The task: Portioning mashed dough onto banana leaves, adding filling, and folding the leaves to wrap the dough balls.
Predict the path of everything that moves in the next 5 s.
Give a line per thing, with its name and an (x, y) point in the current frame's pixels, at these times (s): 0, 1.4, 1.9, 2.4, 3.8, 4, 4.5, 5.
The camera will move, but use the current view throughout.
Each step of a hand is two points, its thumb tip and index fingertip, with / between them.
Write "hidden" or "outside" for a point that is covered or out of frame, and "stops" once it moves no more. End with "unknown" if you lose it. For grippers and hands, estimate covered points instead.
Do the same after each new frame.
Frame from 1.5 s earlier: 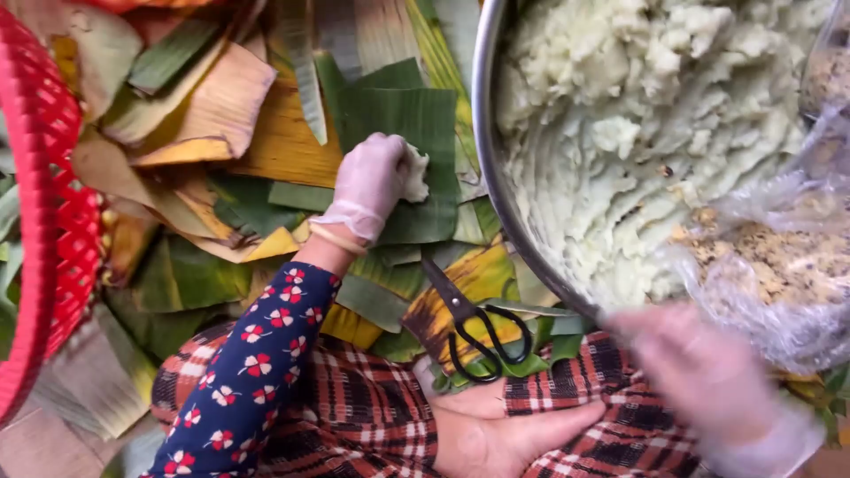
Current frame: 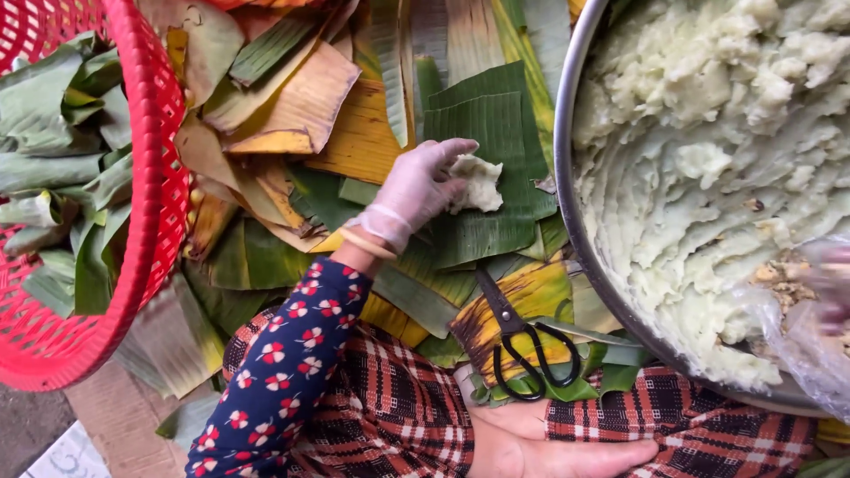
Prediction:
lump of pale dough: (474, 185) (455, 176) (452, 177) (446, 176) (453, 174) (453, 174) (450, 183) (449, 183)
pinch of tan filling: hidden (430, 167) (429, 168) (407, 156) stops
left hand: (466, 186)/(476, 147) (450, 199)/(442, 167) (439, 191)/(441, 163) (431, 163)/(446, 148) (393, 194)/(420, 180) (403, 189)/(422, 176) (386, 178)/(414, 163) (392, 185)/(416, 165)
right hand: (748, 361)/(738, 336) (457, 201)/(476, 199) (461, 186)/(473, 174) (459, 175)/(457, 137) (468, 100)/(469, 53) (471, 124)/(485, 74) (414, 154)/(433, 97) (427, 222)/(436, 149)

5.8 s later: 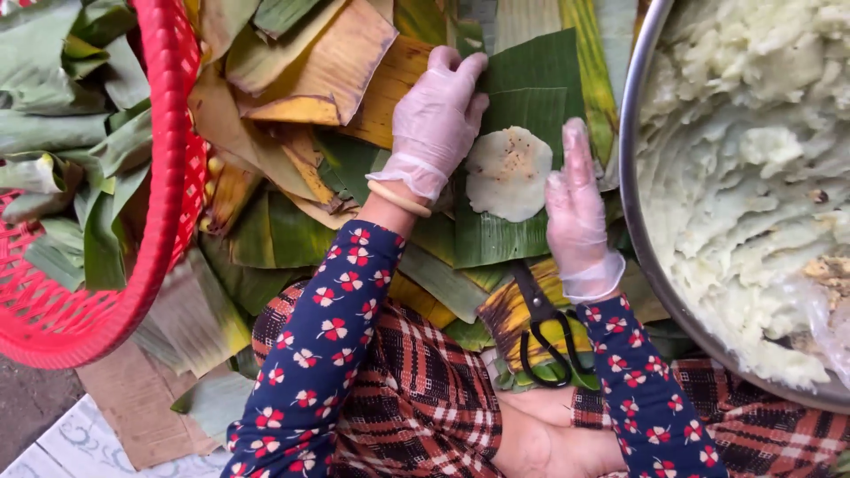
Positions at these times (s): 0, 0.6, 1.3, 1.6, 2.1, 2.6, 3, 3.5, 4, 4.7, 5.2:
green banana leaf piece: (511, 173) (505, 195) (494, 198) (496, 222) (502, 202) (505, 204) (499, 197) (504, 206) (507, 206) (506, 196) (514, 186)
lump of pale dough: (509, 173) (501, 186) (478, 215) (494, 210) (494, 210) (494, 210) (494, 210) (494, 210) (494, 210) (506, 215) hidden
pinch of tan filling: hidden hidden hidden hidden (838, 271) (823, 270) (670, 244) (506, 217) (510, 217) (512, 215) hidden
left hand: (478, 101)/(482, 64) (457, 137)/(478, 120) (491, 307)/(475, 252) (480, 256)/(480, 241) (462, 239)/(461, 245) (461, 258)/(455, 252) (459, 239)/(456, 250) (452, 243)/(453, 252) (454, 242)/(454, 249) (469, 226)/(464, 218) (458, 188)/(456, 187)
right hand: (553, 182)/(581, 129) (535, 125)/(515, 117) (447, 133)/(469, 73) (463, 151)/(478, 85) (817, 283)/(837, 258) (824, 279)/(832, 262) (505, 214)/(498, 202) (519, 240)/(519, 207) (519, 216)/(516, 212) (541, 248)/(542, 206) (462, 162)/(485, 111)

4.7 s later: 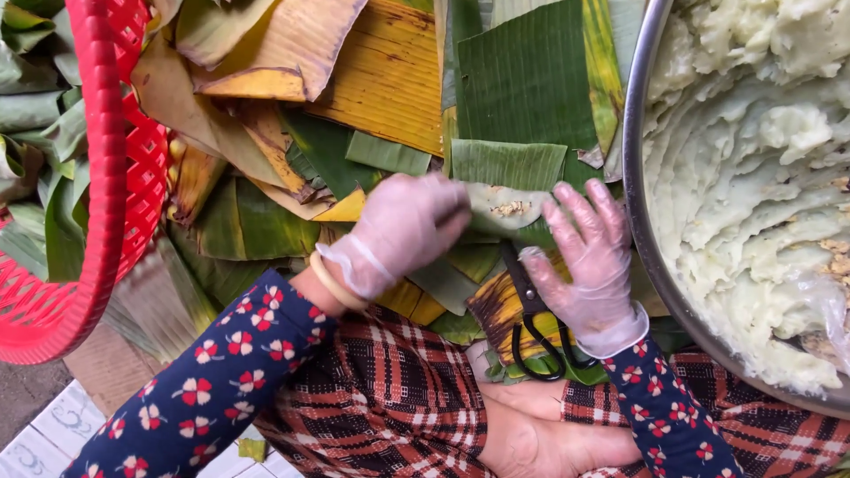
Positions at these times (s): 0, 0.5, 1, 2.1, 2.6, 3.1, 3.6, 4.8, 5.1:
green banana leaf piece: (505, 186) (514, 175) (508, 179) (515, 181) outside hidden hidden hidden hidden
green banana leaf piece: (525, 90) (525, 90) (525, 90) (525, 90) (525, 90) (538, 123) (525, 134) (502, 122) (502, 122)
lump of pale dough: hidden hidden hidden hidden hidden hidden (662, 225) (500, 106) (497, 114)
left hand: (464, 217)/(459, 209) (452, 176)/(450, 174) (451, 198)/(435, 196) (492, 178)/(505, 134) (471, 133)/(464, 113) (492, 70)/(491, 49) (495, 63)/(484, 35) (501, 133)/(497, 101) (495, 141)/(492, 110)
right hand: (542, 244)/(544, 198) (457, 147)/(483, 90) (441, 157)/(467, 95) (499, 286)/(514, 228) (522, 318)/(526, 281) (757, 131)/(721, 115) (657, 240)/(662, 203) (525, 124)/(512, 114) (506, 131)/(505, 107)

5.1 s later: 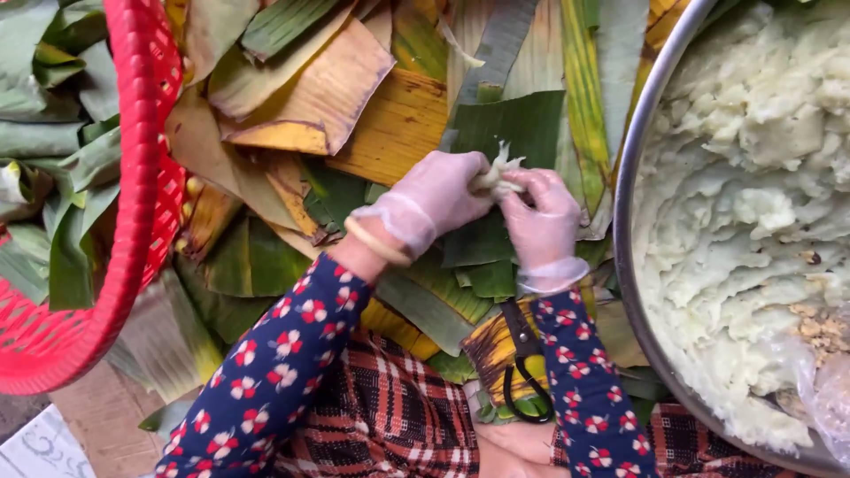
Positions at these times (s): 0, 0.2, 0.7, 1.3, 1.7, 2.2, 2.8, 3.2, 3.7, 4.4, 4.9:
lump of pale dough: (497, 177) (500, 187) (509, 178) (497, 185) (488, 191) (504, 192) (501, 194) (504, 194) (507, 196) (500, 202) (498, 203)
pinch of tan filling: hidden hidden hidden hidden hidden hidden (648, 282) (508, 194) (512, 197) stops
left hand: (494, 201)/(492, 172) (491, 192)/(499, 164) (502, 193)/(497, 172) (482, 195)/(477, 187) (465, 197)/(464, 174) (473, 204)/(472, 185) (481, 190)/(477, 180) (478, 185)/(481, 179) (496, 199)/(495, 186) (471, 192)/(491, 173) (430, 126)/(450, 110)
right hand: (504, 192)/(505, 172) (501, 186)/(502, 167) (506, 196)/(527, 156) (615, 334)/(637, 316) outside (815, 359)/(814, 333) (630, 284)/(651, 259) (503, 238)/(500, 203) (525, 207)/(527, 189) (522, 208)/(526, 185) (431, 158)/(474, 96)

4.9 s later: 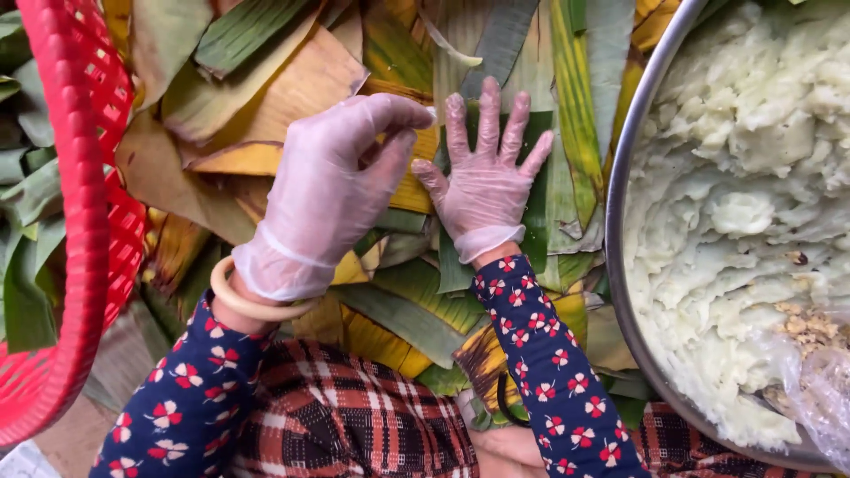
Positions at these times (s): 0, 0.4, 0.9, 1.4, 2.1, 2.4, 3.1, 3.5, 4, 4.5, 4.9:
lump of pale dough: (483, 211) (481, 213) (501, 199) (469, 202) (482, 199) (482, 199) (467, 195) (459, 193) (468, 193) (477, 193) (477, 193)
left hand: (406, 136)/(427, 119) (444, 202)/(457, 186) (503, 237)/(514, 155) (447, 167)/(471, 151) (452, 233)/(430, 203) (458, 214)/(436, 208) (414, 170)/(414, 176) (417, 184)/(423, 186) (405, 174)/(403, 175) (438, 188)/(425, 182) (428, 176)/(425, 181)
right hand: (410, 161)/(453, 94) (514, 187)/(531, 132) (520, 208)/(519, 202) (457, 157)/(506, 94) (513, 186)/(539, 121) (478, 256)/(521, 201) (429, 191)/(444, 132) (449, 163)/(465, 102) (414, 151)/(454, 89) (475, 224)/(529, 171) (444, 183)/(476, 116)

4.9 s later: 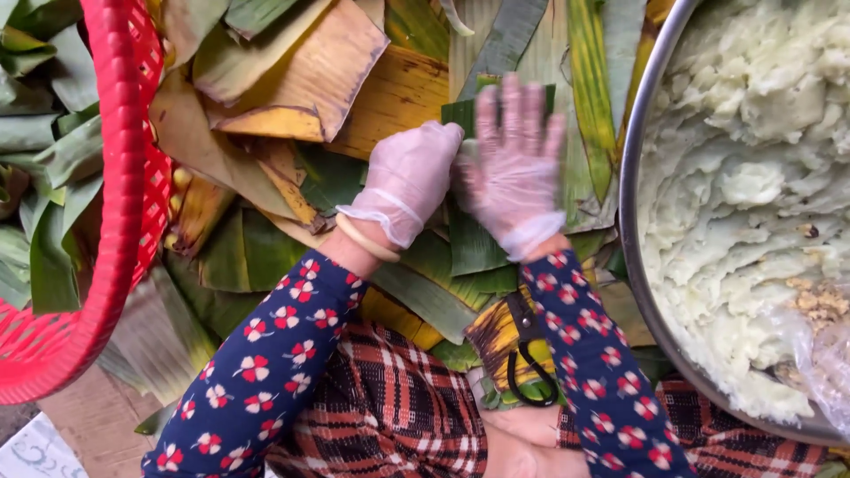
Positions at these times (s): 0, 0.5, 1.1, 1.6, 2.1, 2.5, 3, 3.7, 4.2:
green banana leaf piece: (502, 179) (501, 175) (494, 190) (493, 207) (486, 211) (504, 191) (491, 181) (494, 187) (494, 178)
lump of pale dough: (493, 170) (493, 170) (493, 170) (480, 201) (492, 201) (502, 201) hidden hidden hidden
left hand: (445, 153)/(443, 157) (452, 138)/(449, 99) (462, 134)/(460, 121) (442, 163)/(445, 171) (479, 250)/(470, 250) (467, 223)/(458, 219) (456, 192)/(445, 194) (449, 199)/(444, 196) (452, 181)/(447, 185)
right hand: (461, 157)/(493, 93) (599, 95)/(537, 58) (538, 143)/(524, 79) (502, 162)/(489, 140) (430, 138)/(447, 76) (539, 214)/(549, 139) (493, 203)/(502, 156) (447, 164)/(466, 104) (439, 163)/(454, 106)

